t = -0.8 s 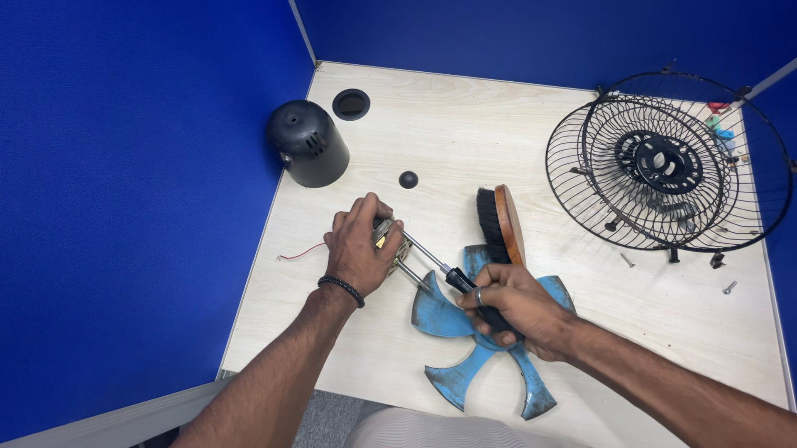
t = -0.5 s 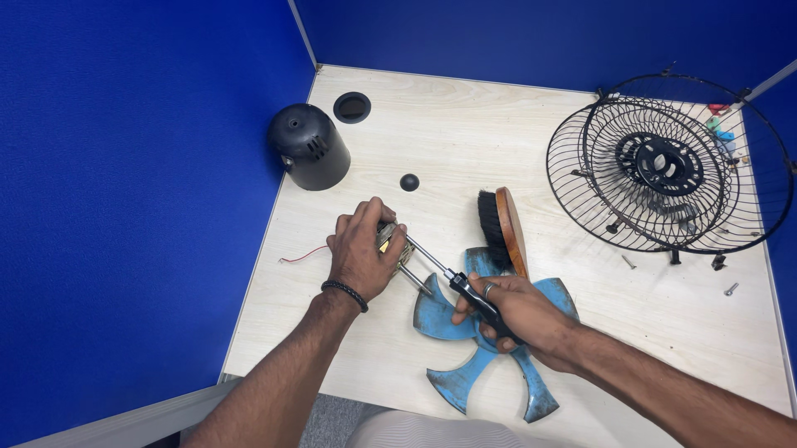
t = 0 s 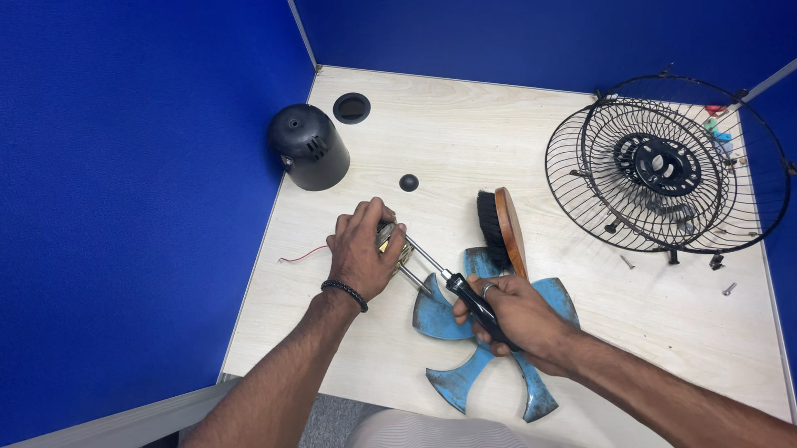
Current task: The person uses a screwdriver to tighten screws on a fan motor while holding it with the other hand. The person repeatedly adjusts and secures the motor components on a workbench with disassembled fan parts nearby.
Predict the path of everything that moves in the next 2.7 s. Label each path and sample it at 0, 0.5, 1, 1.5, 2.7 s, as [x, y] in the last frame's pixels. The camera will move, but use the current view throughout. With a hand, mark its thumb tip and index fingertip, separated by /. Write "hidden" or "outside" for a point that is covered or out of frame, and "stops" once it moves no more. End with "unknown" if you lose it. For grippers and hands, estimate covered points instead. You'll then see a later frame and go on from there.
right hand: [473, 280]/[462, 319] [471, 287]/[463, 312] [464, 288]/[469, 302] [465, 284]/[469, 303] [458, 279]/[463, 308]

